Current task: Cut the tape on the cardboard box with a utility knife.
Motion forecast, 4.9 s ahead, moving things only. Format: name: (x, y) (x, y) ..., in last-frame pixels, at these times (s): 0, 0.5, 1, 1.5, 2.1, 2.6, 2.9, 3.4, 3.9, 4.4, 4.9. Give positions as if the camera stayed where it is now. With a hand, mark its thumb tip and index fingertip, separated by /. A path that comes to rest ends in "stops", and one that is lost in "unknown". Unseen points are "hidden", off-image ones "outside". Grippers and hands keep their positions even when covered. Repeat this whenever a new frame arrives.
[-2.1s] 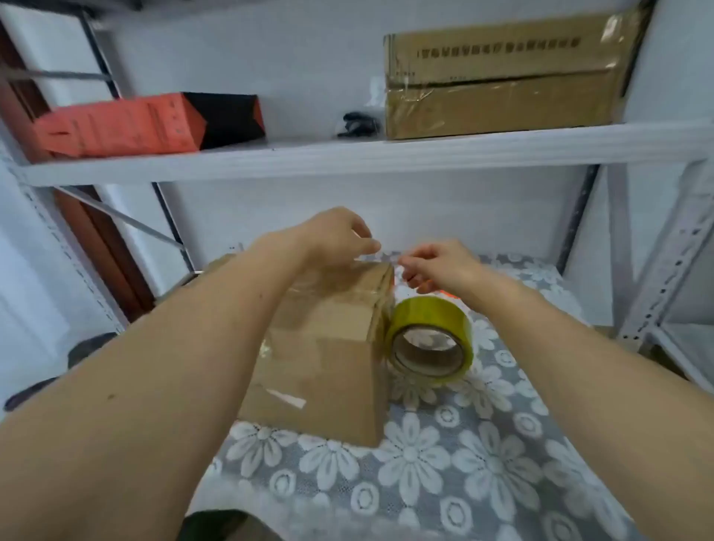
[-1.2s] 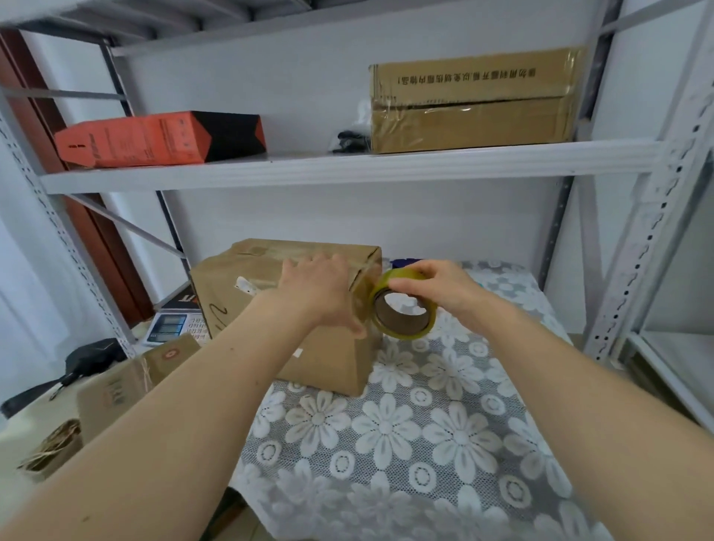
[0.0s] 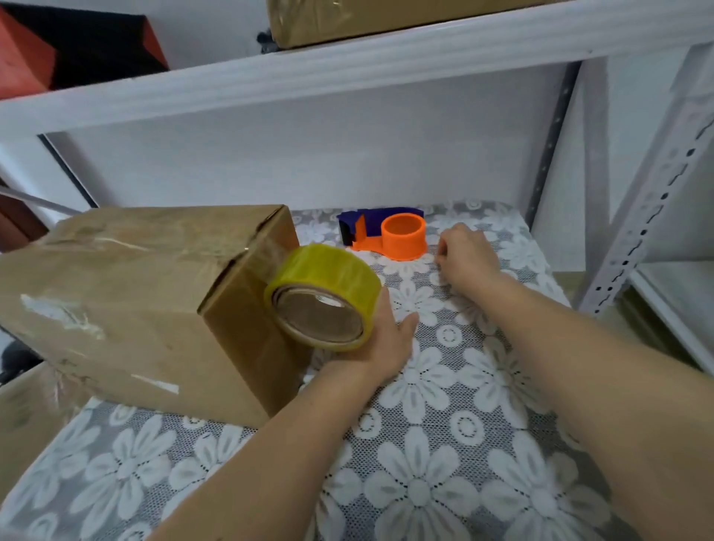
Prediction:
brown cardboard box with handwritten numbers: (156, 307) (156, 307) (156, 307) (156, 307) (156, 307) (189, 283) (197, 270) (204, 281) (198, 281) (199, 283) (194, 286)
yellowish tape roll: (324, 298) (324, 298) (324, 298) (315, 291) (308, 300) (300, 339) (247, 348) (263, 376) (279, 362) (270, 363) (265, 364)
small teal utility knife: (442, 262) (440, 268) (401, 297) (361, 253) (310, 214) (287, 204) (240, 185) (224, 215) (219, 211) stops
left hand: (414, 309)/(380, 280) (459, 347)/(428, 304) (363, 346)/(370, 341) (340, 310)/(325, 286) (368, 284)/(371, 342) (329, 319)/(344, 354) (263, 309)/(292, 348) (270, 319)/(296, 365) (257, 305)/(280, 328) (300, 330)/(295, 340) (300, 327)/(297, 342)
right hand: (446, 253)/(444, 253) (442, 282)/(437, 261) (391, 292)/(377, 294) (348, 249)/(327, 259) (284, 204)/(285, 217) (269, 201)/(274, 221) (213, 186)/(226, 198) (200, 213)/(207, 222) (198, 208)/(196, 219) (202, 205)/(205, 215) (201, 203)/(204, 213)

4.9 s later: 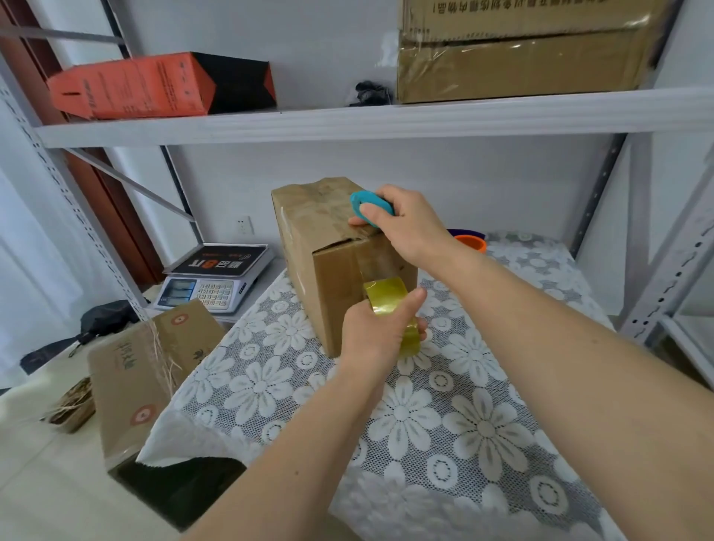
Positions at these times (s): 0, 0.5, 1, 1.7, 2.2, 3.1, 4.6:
yellowish tape roll: (392, 315) (393, 317) (393, 316) (395, 315) (395, 316) (393, 315) (386, 329)
small teal utility knife: (371, 206) (381, 204) (406, 252) (413, 253) (385, 246) (370, 255) (419, 248)
left hand: (425, 289)/(417, 302) (390, 268)/(365, 276) (378, 271)/(366, 278) (375, 274)/(373, 277) (373, 264)/(379, 274) (369, 262)/(377, 276) (366, 282)/(375, 291)
right hand: (363, 202)/(360, 209) (370, 204)/(367, 212) (390, 253)/(399, 258) (408, 253)/(411, 256) (375, 253)/(394, 247) (365, 258)/(379, 254) (409, 248)/(410, 252)

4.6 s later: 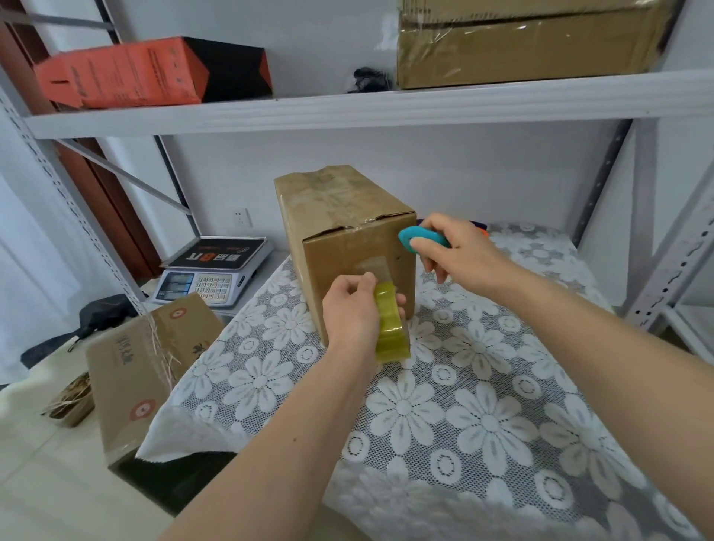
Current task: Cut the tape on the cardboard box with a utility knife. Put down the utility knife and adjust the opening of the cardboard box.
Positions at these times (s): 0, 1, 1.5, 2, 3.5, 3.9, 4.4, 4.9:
yellowish tape roll: (388, 322) (390, 328) (398, 345) (482, 337) (470, 357) stops
small teal utility knife: (422, 239) (435, 323) stops
left hand: (367, 274)/(376, 284) (379, 279)/(390, 284) (419, 286)/(374, 272) (491, 339)/(487, 286) (347, 215)/(346, 220) (373, 228)/(344, 217) (360, 252)/(339, 214) (385, 239)/(344, 216)
right hand: (411, 239)/(412, 244) (417, 223)/(408, 221) (365, 229)/(361, 202) (407, 239)/(393, 188) (349, 254)/(349, 200) (367, 244)/(358, 199) (375, 241)/(366, 200) (375, 253)/(370, 195)

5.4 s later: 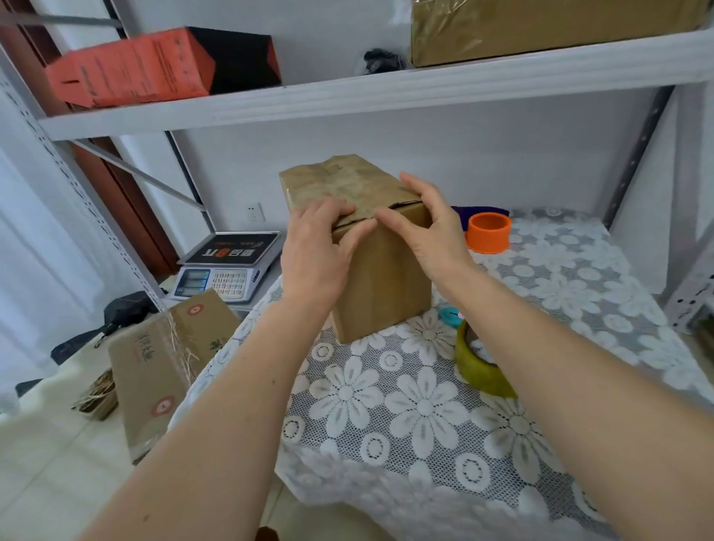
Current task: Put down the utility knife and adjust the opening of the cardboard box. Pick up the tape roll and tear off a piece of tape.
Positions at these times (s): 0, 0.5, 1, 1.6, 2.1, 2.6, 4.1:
yellowish tape roll: (482, 363) (482, 363) (482, 363) (509, 357) (527, 330) (493, 323) (458, 328)
left hand: (372, 219)/(352, 206) (364, 248)/(351, 202) (437, 309)/(459, 298) (441, 338)/(457, 328) (479, 298)/(492, 311) (460, 314)/(479, 296) (449, 307)/(433, 279)
right hand: (379, 208)/(399, 173) (390, 244)/(406, 187) (527, 286)/(529, 284) (534, 343)/(531, 339) (547, 295)/(543, 287) (519, 303)/(512, 288) (456, 282)/(465, 268)

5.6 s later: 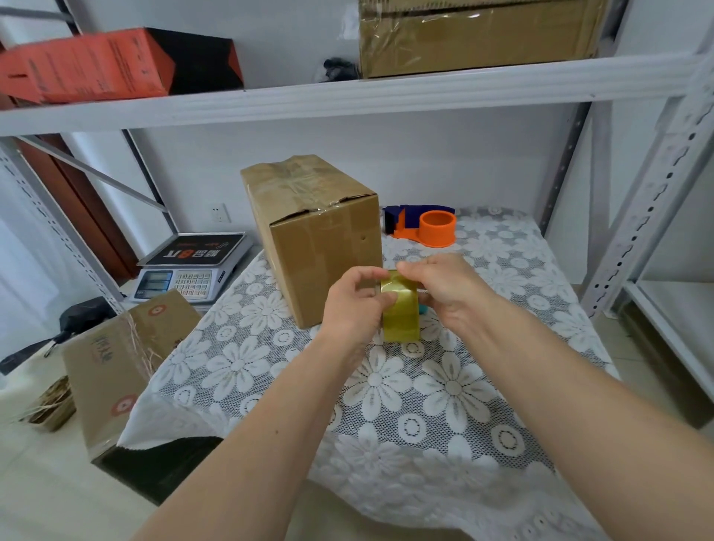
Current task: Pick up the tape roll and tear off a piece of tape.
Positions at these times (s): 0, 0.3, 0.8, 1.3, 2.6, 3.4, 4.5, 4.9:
right hand: (392, 266)/(401, 272) (386, 268)/(397, 275) (381, 262)/(391, 274) (386, 265)/(393, 274) (388, 276)/(406, 282) (400, 271)/(390, 267) (400, 277)/(396, 265) (402, 279)/(397, 272)

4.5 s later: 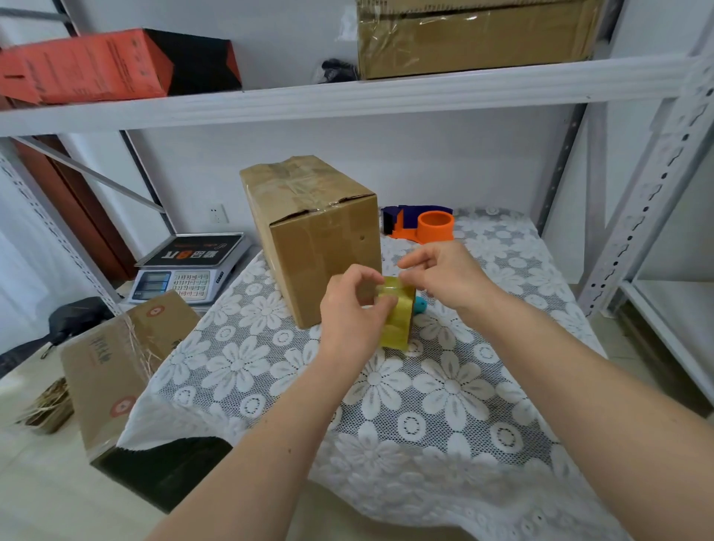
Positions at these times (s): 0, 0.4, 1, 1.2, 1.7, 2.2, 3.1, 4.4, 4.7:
yellowish tape roll: (395, 315) (394, 318) (398, 318) (397, 318) (396, 319) (397, 318) (396, 318) (417, 293) (451, 280)
left hand: (392, 293)/(383, 280) (396, 289)/(395, 283) (391, 287)/(386, 291) (388, 288)/(386, 293) (387, 285)/(382, 290) (387, 283)/(380, 285) (383, 291)/(387, 288) (390, 278)/(397, 276) (384, 280)/(401, 277)
right hand: (399, 276)/(395, 265) (401, 279)/(396, 271) (412, 276)/(404, 281) (430, 261)/(428, 260) (396, 290)/(393, 283) (395, 286)/(397, 289) (401, 285)/(401, 286) (403, 280)/(403, 285) (440, 285)/(444, 287)

